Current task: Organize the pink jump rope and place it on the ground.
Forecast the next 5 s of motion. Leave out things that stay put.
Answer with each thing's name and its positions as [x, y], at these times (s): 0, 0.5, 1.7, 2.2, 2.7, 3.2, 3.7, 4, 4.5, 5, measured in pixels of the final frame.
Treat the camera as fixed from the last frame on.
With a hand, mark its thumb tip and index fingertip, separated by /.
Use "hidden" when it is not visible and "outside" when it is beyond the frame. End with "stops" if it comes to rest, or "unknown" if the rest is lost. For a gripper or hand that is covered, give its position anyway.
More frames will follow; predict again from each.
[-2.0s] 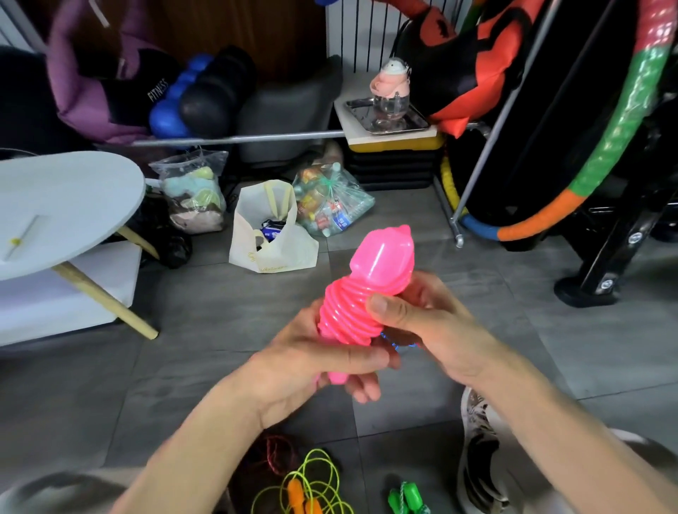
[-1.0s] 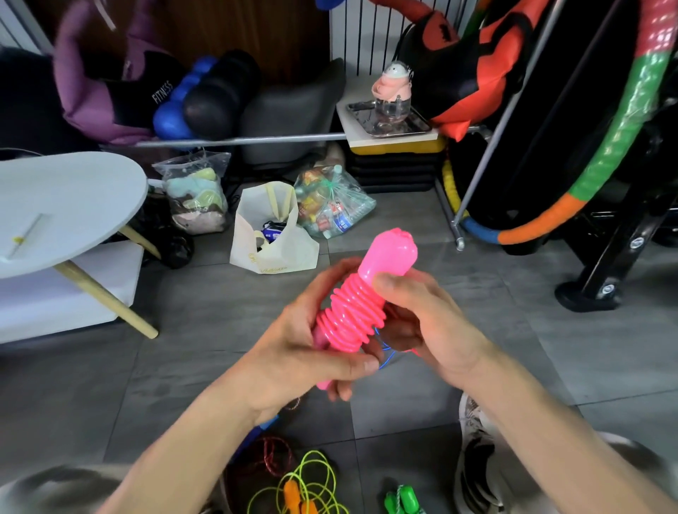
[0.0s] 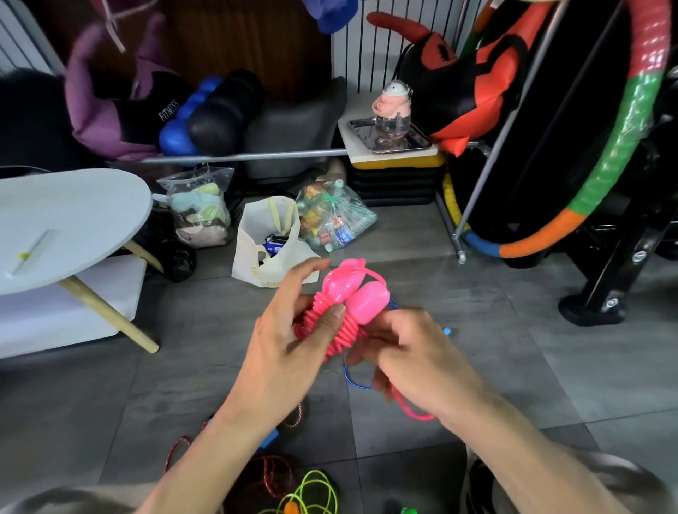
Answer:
bright pink jump rope: [336, 316] [340, 321] [325, 352] [326, 355] [334, 359] [342, 349] [335, 315] [320, 314] [330, 333] [337, 325]
left hand: [342, 308]/[341, 269] [348, 311]/[346, 271] [330, 315]/[337, 310] [326, 317]/[330, 312] [324, 320]/[337, 320] [334, 311]/[339, 311] [326, 301]/[327, 298] [312, 294]/[310, 292] [322, 299]/[328, 293] [333, 296]/[338, 289]
right hand: [365, 345]/[355, 355] [368, 346]/[358, 326] [327, 324]/[342, 337] [341, 325]/[332, 319] [353, 347]/[364, 352] [353, 312]/[369, 334] [337, 307]/[351, 297] [328, 320]/[330, 331] [341, 304]/[335, 300] [346, 290]/[363, 265]

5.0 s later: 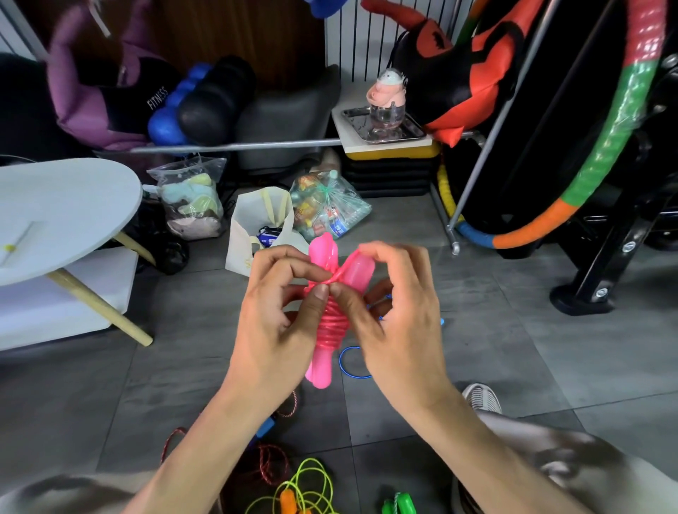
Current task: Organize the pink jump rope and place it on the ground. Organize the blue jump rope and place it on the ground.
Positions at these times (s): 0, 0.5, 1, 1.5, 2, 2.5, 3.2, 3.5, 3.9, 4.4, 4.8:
bright pink jump rope: [331, 315] [337, 313] [328, 303] [335, 305] [355, 319] [348, 306] [376, 364] [397, 427] [404, 474] [416, 482] [416, 482]
blue jump rope with light blue handles: [379, 323] [379, 323] [379, 323] [379, 323] [379, 323] [379, 323] [379, 323] [379, 323] [379, 323] [382, 280] [390, 309]
left hand: [326, 286]/[331, 279] [326, 295]/[341, 283] [347, 307]/[341, 287] [357, 317]/[352, 302] [393, 357]/[372, 298] [386, 336]/[360, 276] [339, 337]/[341, 341] [324, 409]/[322, 414] [338, 404]/[341, 408] [366, 384]/[370, 384] [390, 393]/[374, 368]
right hand: [340, 280]/[356, 255] [335, 293]/[350, 278] [361, 267]/[357, 284] [362, 304]/[367, 302] [397, 275]/[400, 281] [372, 262]/[367, 271] [380, 350]/[382, 341] [404, 420]/[404, 418] [418, 435]/[423, 437] [411, 364]/[409, 345] [382, 362]/[378, 373]

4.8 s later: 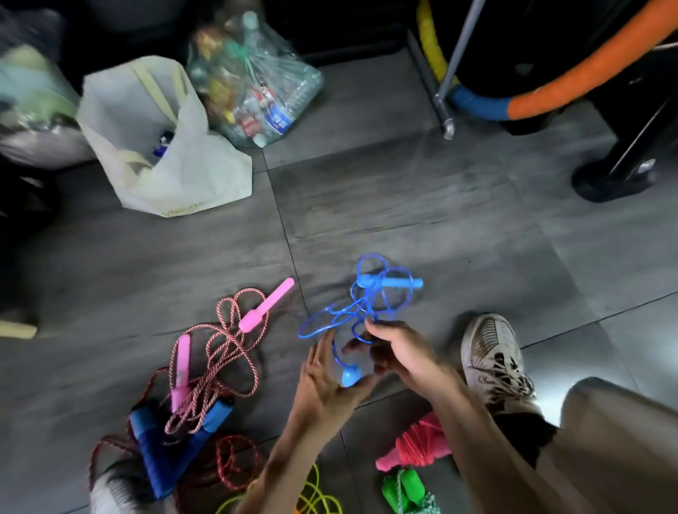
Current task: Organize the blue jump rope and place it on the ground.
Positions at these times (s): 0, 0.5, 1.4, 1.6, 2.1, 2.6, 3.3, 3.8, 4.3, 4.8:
left hand: [379, 379]/[352, 337] [298, 367]/[240, 459] unknown
right hand: [363, 323]/[358, 340] [584, 44]/[530, 166] unknown

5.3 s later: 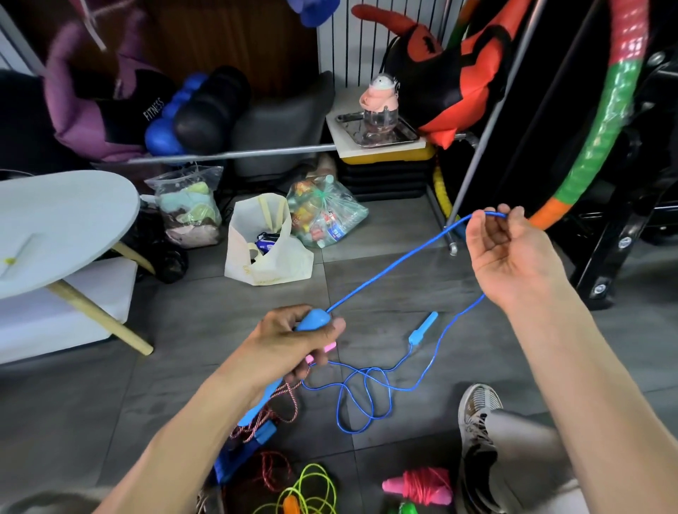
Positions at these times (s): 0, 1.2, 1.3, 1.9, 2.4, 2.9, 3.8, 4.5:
blue jump rope with light blue handles: [355, 344] [325, 331] [318, 330] [304, 319] [302, 338] [298, 342] [317, 344] [316, 350]
left hand: [343, 321]/[327, 336] [329, 317]/[335, 335] [330, 312]/[335, 332] [315, 296]/[318, 316] [320, 309]/[327, 324] [322, 303]/[331, 321] [350, 317]/[351, 335] [347, 312]/[340, 333]
right hand: [511, 209]/[496, 209] [425, 225]/[431, 221] [423, 234]/[437, 218] [460, 228]/[451, 220] [409, 248]/[398, 244] [332, 315]/[320, 316] [380, 299]/[373, 298] [353, 307]/[340, 301]

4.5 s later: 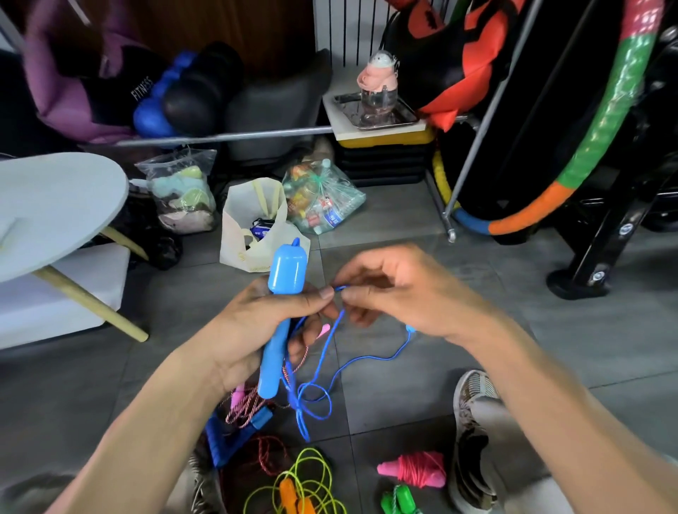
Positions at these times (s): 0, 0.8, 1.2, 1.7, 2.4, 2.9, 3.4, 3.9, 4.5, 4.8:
blue jump rope with light blue handles: [307, 339] [297, 342] [300, 344] [290, 336] [305, 329] [298, 356] [304, 336] [296, 341] [300, 332] [293, 331]
left hand: [339, 300]/[331, 321] [332, 308]/[323, 323] [335, 319]/[322, 335] [337, 324]/[325, 333] [318, 303]/[311, 327] [327, 304]/[323, 323] [313, 300]/[314, 313] [329, 294]/[330, 314] [325, 292]/[329, 308] [318, 290]/[318, 307]
right hand: [346, 294]/[333, 288] [358, 285]/[357, 280] [352, 279]/[355, 288] [328, 307]/[316, 284] [465, 216]/[455, 216] [343, 300]/[331, 278] [454, 200]/[445, 199] [356, 289]/[349, 288] [380, 245]/[374, 252] [446, 216]/[456, 184]

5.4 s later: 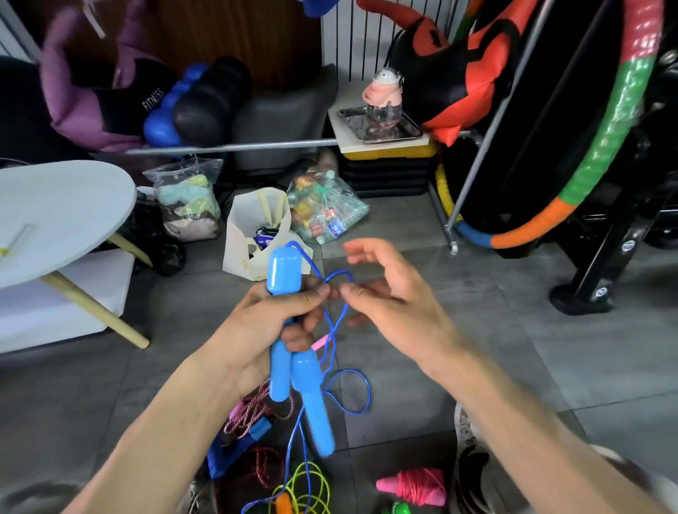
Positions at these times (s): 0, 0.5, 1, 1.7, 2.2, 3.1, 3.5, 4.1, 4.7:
blue jump rope with light blue handles: [299, 350] [303, 345] [310, 353] [342, 316] [343, 299] [306, 288] [329, 296] [368, 306] [329, 282]
left hand: [330, 292]/[332, 297] [328, 299]/[341, 306] [348, 374]/[357, 338] [357, 321]/[370, 348] [351, 295]/[344, 309] [317, 275]/[324, 284] [329, 314]/[318, 327] [379, 331]/[371, 346] [333, 298]/[334, 277]
right hand: [338, 289]/[338, 257] [329, 305]/[332, 286] [323, 326]/[305, 313] [356, 267]/[350, 266] [372, 245]/[369, 248] [338, 311]/[338, 318] [385, 292]/[379, 295] [367, 306]/[384, 304] [362, 259]/[346, 277]

